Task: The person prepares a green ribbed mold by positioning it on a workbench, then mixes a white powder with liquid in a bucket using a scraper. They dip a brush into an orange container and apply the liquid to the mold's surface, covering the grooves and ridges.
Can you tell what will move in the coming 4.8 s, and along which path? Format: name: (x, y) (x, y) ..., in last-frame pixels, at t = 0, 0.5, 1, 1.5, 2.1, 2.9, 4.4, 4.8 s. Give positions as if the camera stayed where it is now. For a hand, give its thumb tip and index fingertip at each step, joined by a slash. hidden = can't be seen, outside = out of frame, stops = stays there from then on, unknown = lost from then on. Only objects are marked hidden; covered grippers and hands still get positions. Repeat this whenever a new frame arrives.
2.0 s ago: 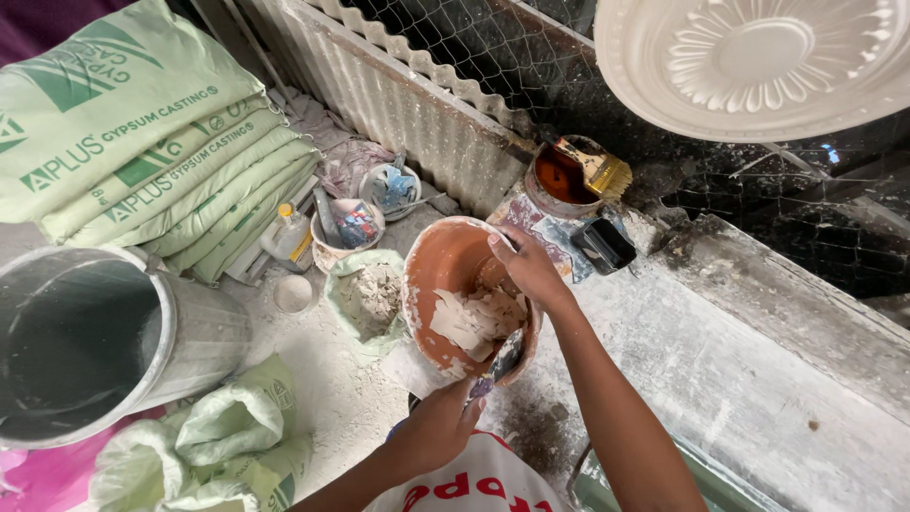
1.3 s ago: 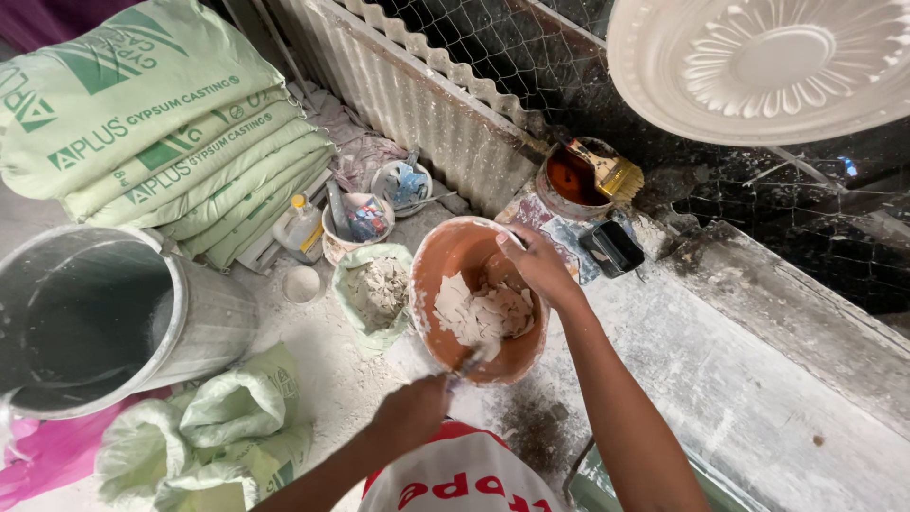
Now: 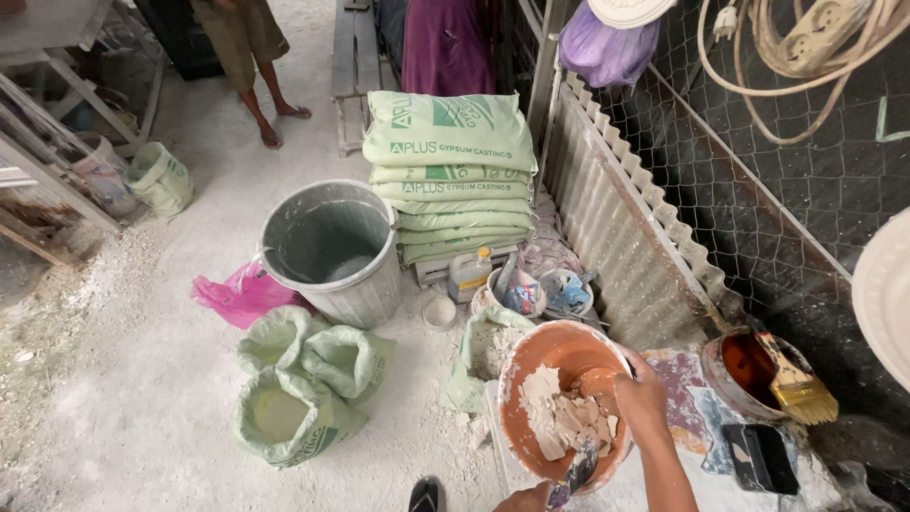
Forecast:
orange plastic bucket: (566, 405) (569, 414) (568, 411) (563, 419) (566, 419) (562, 410) (558, 393) (554, 382)
metal scraper with purple handle: (574, 475) (548, 467) (574, 484) (543, 477) (525, 462) (543, 454) (493, 401) (518, 356)
left hand: (554, 505)/(549, 478) (524, 494)/(515, 488) (542, 503)/(543, 485) (515, 500)/(510, 488) (503, 489)/(497, 480) (520, 483)/(514, 470) (473, 404)/(474, 399) (499, 369)/(497, 357)
right hand: (620, 379)/(615, 347) (621, 377)/(617, 347) (612, 370)/(608, 340) (602, 375)/(598, 344) (599, 372)/(589, 345) (600, 366)/(590, 341) (600, 362)/(592, 334) (586, 341)/(591, 332)

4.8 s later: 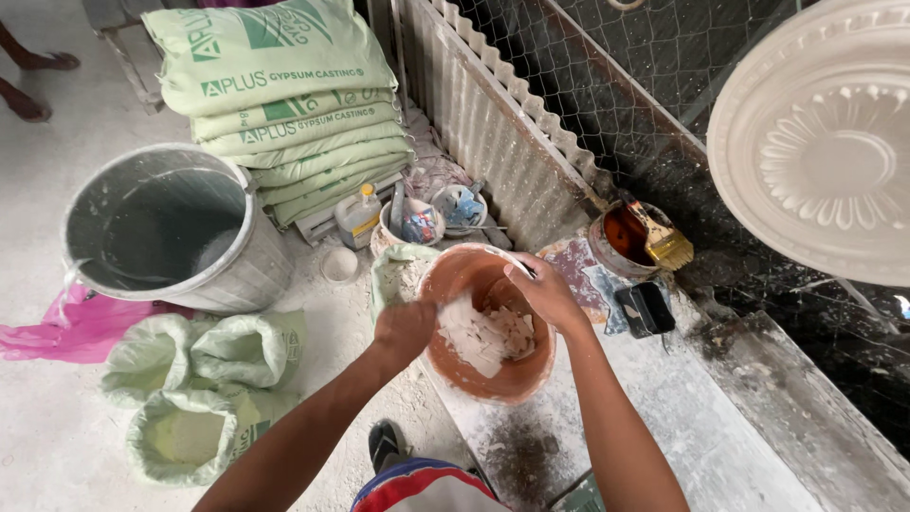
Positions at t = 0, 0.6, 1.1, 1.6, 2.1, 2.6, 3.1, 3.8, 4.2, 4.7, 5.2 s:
orange plastic bucket: (486, 323) (485, 329) (490, 332) (488, 337) (489, 333) (488, 333) (491, 329) (518, 339) (595, 376) (593, 425) (432, 309)
metal scraper with purple handle: (445, 306) hidden hidden hidden (480, 312) (476, 339) (495, 382) (480, 341) (479, 336) (542, 291) (542, 291)
left hand: (429, 324)/(425, 312) (495, 358)/(486, 358) (491, 348)/(488, 345) (473, 337)/(474, 333) (464, 322)/(460, 315) (454, 375)/(457, 357) (452, 381)/(452, 370) (442, 353)/(446, 338) (469, 362)/(468, 345) (501, 352)/(511, 341) (337, 302)/(379, 305)
right hand: (507, 275)/(511, 263) (501, 286)/(499, 274) (503, 280)/(499, 268) (502, 280)/(499, 270) (508, 279)/(505, 267) (508, 280)/(507, 268) (524, 280)/(524, 270) (575, 315)/(578, 303) (627, 426)/(654, 401) (648, 470)/(650, 445) (524, 313)/(500, 300)

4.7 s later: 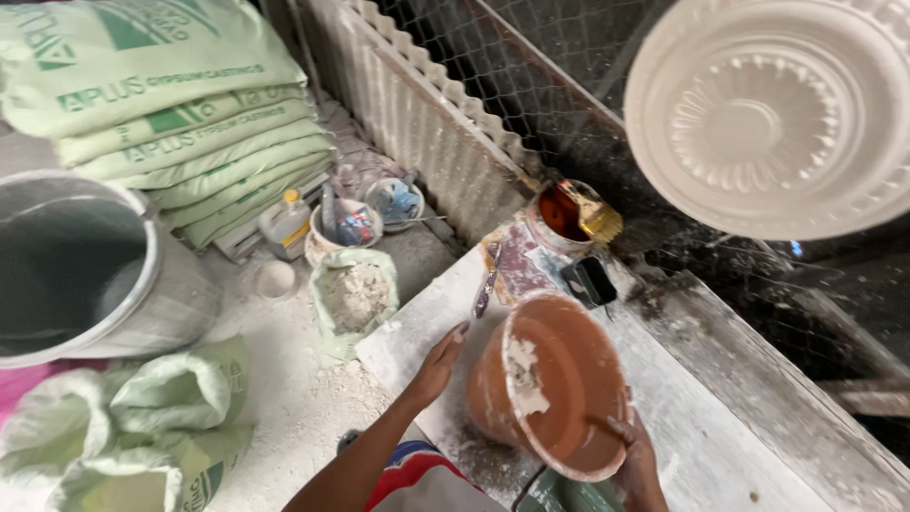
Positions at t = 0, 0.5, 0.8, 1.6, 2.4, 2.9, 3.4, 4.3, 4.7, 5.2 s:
orange plastic bucket: (552, 387) (377, 310) (373, 255) (422, 241) (554, 372) (543, 403) (526, 389) (527, 394) (521, 389) (514, 402)
metal scraper with purple handle: (488, 284) (488, 284) (488, 284) hidden (476, 273) (511, 277) (502, 294) stops
wide yellow paintbrush: (591, 213) (591, 213) (591, 213) (591, 213) (591, 213) (591, 213) (595, 214) (595, 186) (581, 158) (553, 191)
left hand: (454, 338)/(462, 324) (271, 326)/(319, 318) (295, 255)/(312, 251) (452, 286)/(436, 236) (489, 306)/(476, 301) (504, 288)/(495, 272) (593, 201)/(586, 207) (595, 196)/(603, 185) (577, 170)/(581, 159) (564, 186)/(564, 179)
right hand: (605, 417)/(604, 393) (470, 293)/(445, 285) (433, 261)/(413, 252) (472, 275)/(465, 240) (613, 410)/(617, 382) (586, 459)/(595, 438) (573, 441)/(578, 426) (577, 446)/(580, 431) (573, 440)/(574, 428) (577, 433)/(573, 428)

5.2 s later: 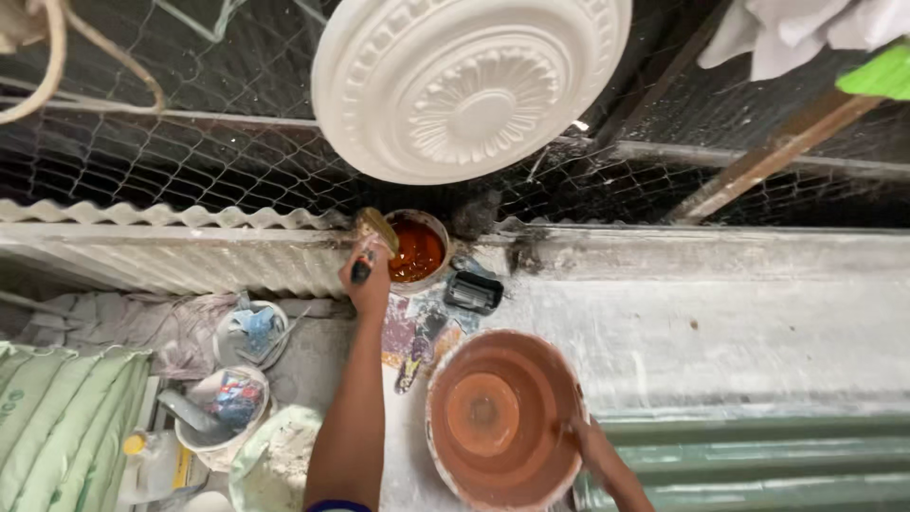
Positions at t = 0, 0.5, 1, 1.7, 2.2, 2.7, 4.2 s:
orange plastic bucket: (506, 420) (505, 380) (482, 392) (475, 391) (470, 389) (444, 383) (433, 386)
wide yellow paintbrush: (371, 242) (388, 336) (406, 377) (427, 425) (460, 397) (424, 407) (433, 429)
left hand: (376, 229)/(371, 222) (394, 345)/(403, 323) (494, 383)/(487, 368) (438, 427)/(440, 412) (464, 409)/(453, 399) (446, 415)/(441, 407) (440, 429)/(432, 414)
right hand: (567, 396)/(561, 389) (569, 405)/(560, 388) (542, 448)/(552, 391) (534, 447)/(550, 397) (530, 436)/(537, 369) (498, 447)/(502, 419) (489, 453)/(511, 407)

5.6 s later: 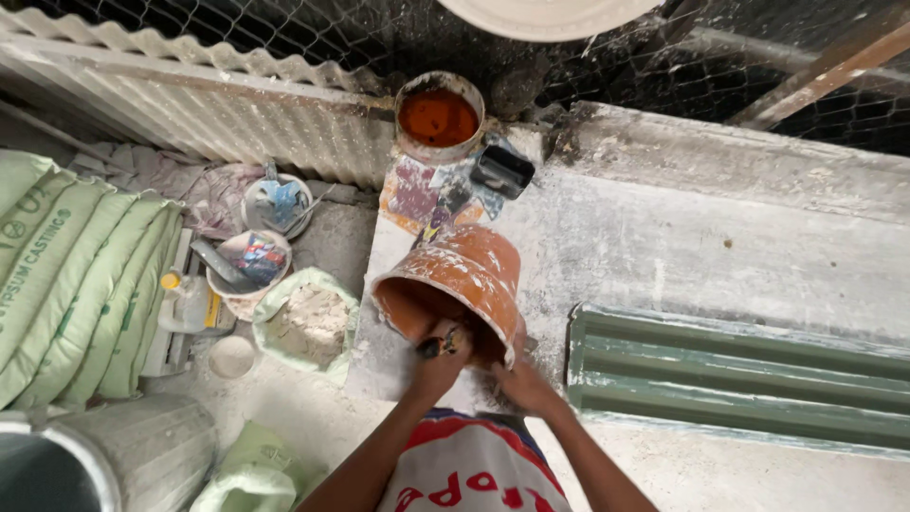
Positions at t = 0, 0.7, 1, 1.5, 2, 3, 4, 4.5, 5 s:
orange plastic bucket: (452, 296) (465, 300) (459, 302) (476, 311) (463, 298) (487, 286) (464, 278) (468, 269) (465, 271)
wide yellow paintbrush: (444, 343) (449, 315) (447, 312) (451, 346) (479, 334) (481, 276) (482, 261) (480, 276) (471, 277)
left hand: (461, 338)/(454, 326) (442, 320)/(439, 312) (483, 324)/(483, 311) (480, 355)/(480, 345) (503, 339)/(497, 327) (497, 286)/(489, 290) (471, 268)/(471, 261) (464, 278)/(465, 273) (457, 282)/(453, 275)
right hand: (497, 364)/(500, 353) (520, 352)/(537, 289) (511, 363)/(534, 309) (522, 378)/(534, 349) (522, 338)/(508, 354) (532, 244)/(517, 218) (477, 232)/(463, 210) (493, 206)/(483, 188) (499, 207)/(501, 211)

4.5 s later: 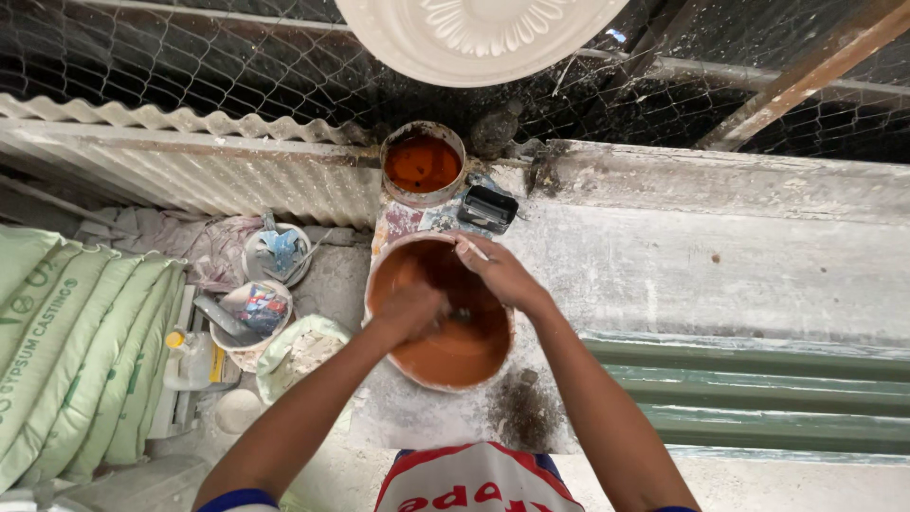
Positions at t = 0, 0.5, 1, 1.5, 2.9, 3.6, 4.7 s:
orange plastic bucket: (439, 310) (442, 310) (464, 306) (484, 320) (467, 280) (463, 289) (541, 324)
wide yellow paintbrush: (456, 314) (447, 316) (431, 288) (407, 269) (415, 138) (386, 143) (590, 228)
left hand: (440, 318)/(441, 312) (433, 322)/(429, 315) (410, 294)/(413, 290) (414, 275)/(417, 267) (421, 144)/(413, 145) (388, 141)/(377, 126) (574, 238)/(573, 217)
right hand: (457, 247)/(449, 229) (465, 247)/(469, 249) (501, 254)/(506, 265) (544, 288)/(541, 295) (521, 274)/(522, 291) (520, 275)/(512, 288) (570, 373)/(543, 365)

